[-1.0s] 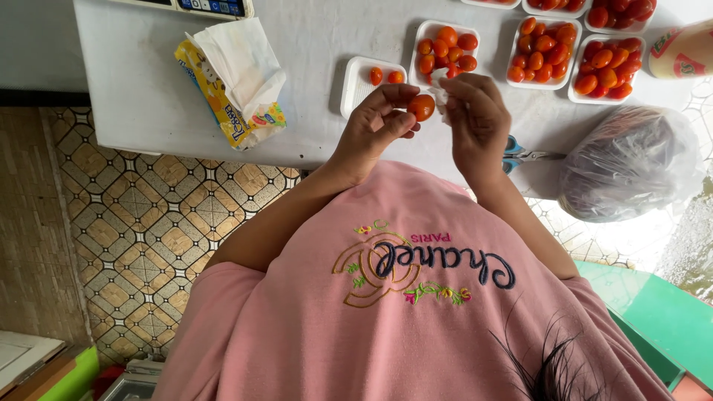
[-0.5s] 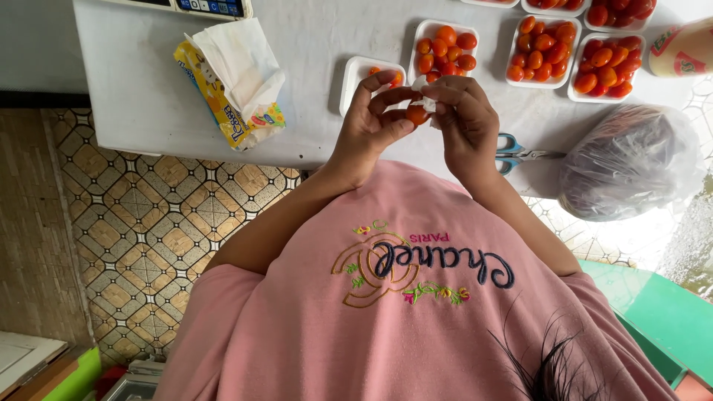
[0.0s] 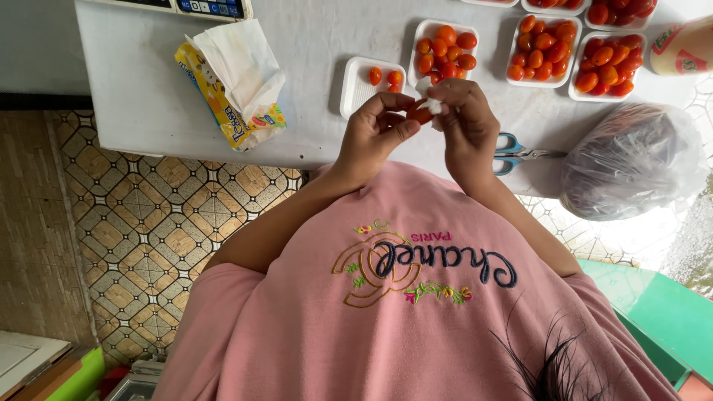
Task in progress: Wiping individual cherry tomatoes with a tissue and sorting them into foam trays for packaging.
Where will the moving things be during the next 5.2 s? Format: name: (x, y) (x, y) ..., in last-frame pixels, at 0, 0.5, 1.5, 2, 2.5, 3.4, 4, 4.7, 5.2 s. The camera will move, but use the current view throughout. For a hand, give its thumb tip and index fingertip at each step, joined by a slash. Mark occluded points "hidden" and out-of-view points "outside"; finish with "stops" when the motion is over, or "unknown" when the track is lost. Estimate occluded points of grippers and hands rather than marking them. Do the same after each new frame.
crumpled white tissue: (430, 100) (417, 136) (436, 101) (445, 85) (404, 81) (417, 85) (412, 86) (417, 90) (410, 88)
small red cherry tomato: (374, 76) (374, 76) (374, 76) hidden hidden (415, 104) (409, 109) stops
left hand: (421, 122)/(414, 100) (419, 128)/(415, 107) (367, 97)/(364, 85) (395, 75)/(396, 66) (403, 95)/(407, 92) (410, 106)/(411, 100) (401, 99)/(413, 104) (417, 119)/(416, 106) (409, 110)/(415, 104)
right hand: (443, 102)/(429, 95) (423, 115)/(411, 117) (424, 92)/(427, 70) (451, 100)/(450, 72) (423, 92)/(415, 77) (427, 94)/(424, 81) (420, 105)/(421, 91) (427, 103)/(426, 91) (419, 104)/(420, 93)

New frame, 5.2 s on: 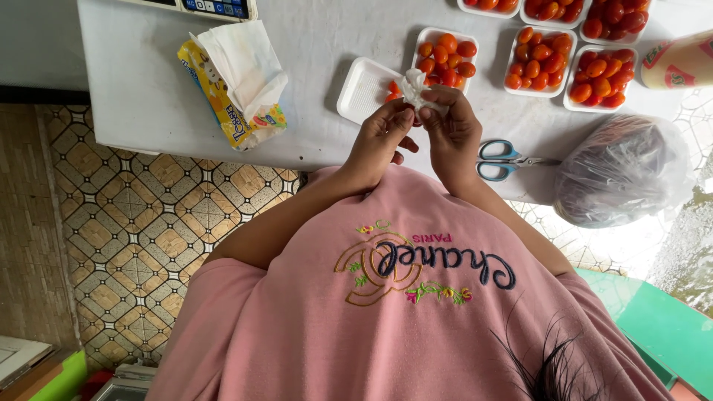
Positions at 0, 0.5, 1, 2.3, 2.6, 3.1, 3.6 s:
crumpled white tissue: (414, 89) (420, 89) (422, 92) (417, 104) (414, 105) (435, 123) (494, 153)
small red cherry tomato: (414, 115) (415, 113) (418, 118) (420, 127) (420, 132) (404, 89) (430, 29)
left hand: (412, 111)/(418, 106) (412, 111)/(416, 107) (412, 119)/(418, 110) (416, 140)/(406, 107) (414, 139)/(403, 109) (402, 98)/(405, 77) (423, 31)/(429, 24)
right hand: (423, 105)/(423, 95) (429, 104)/(429, 94) (430, 106)/(431, 95) (430, 106)/(425, 100) (426, 110)/(422, 102) (440, 121)/(439, 113) (500, 153)/(502, 148)

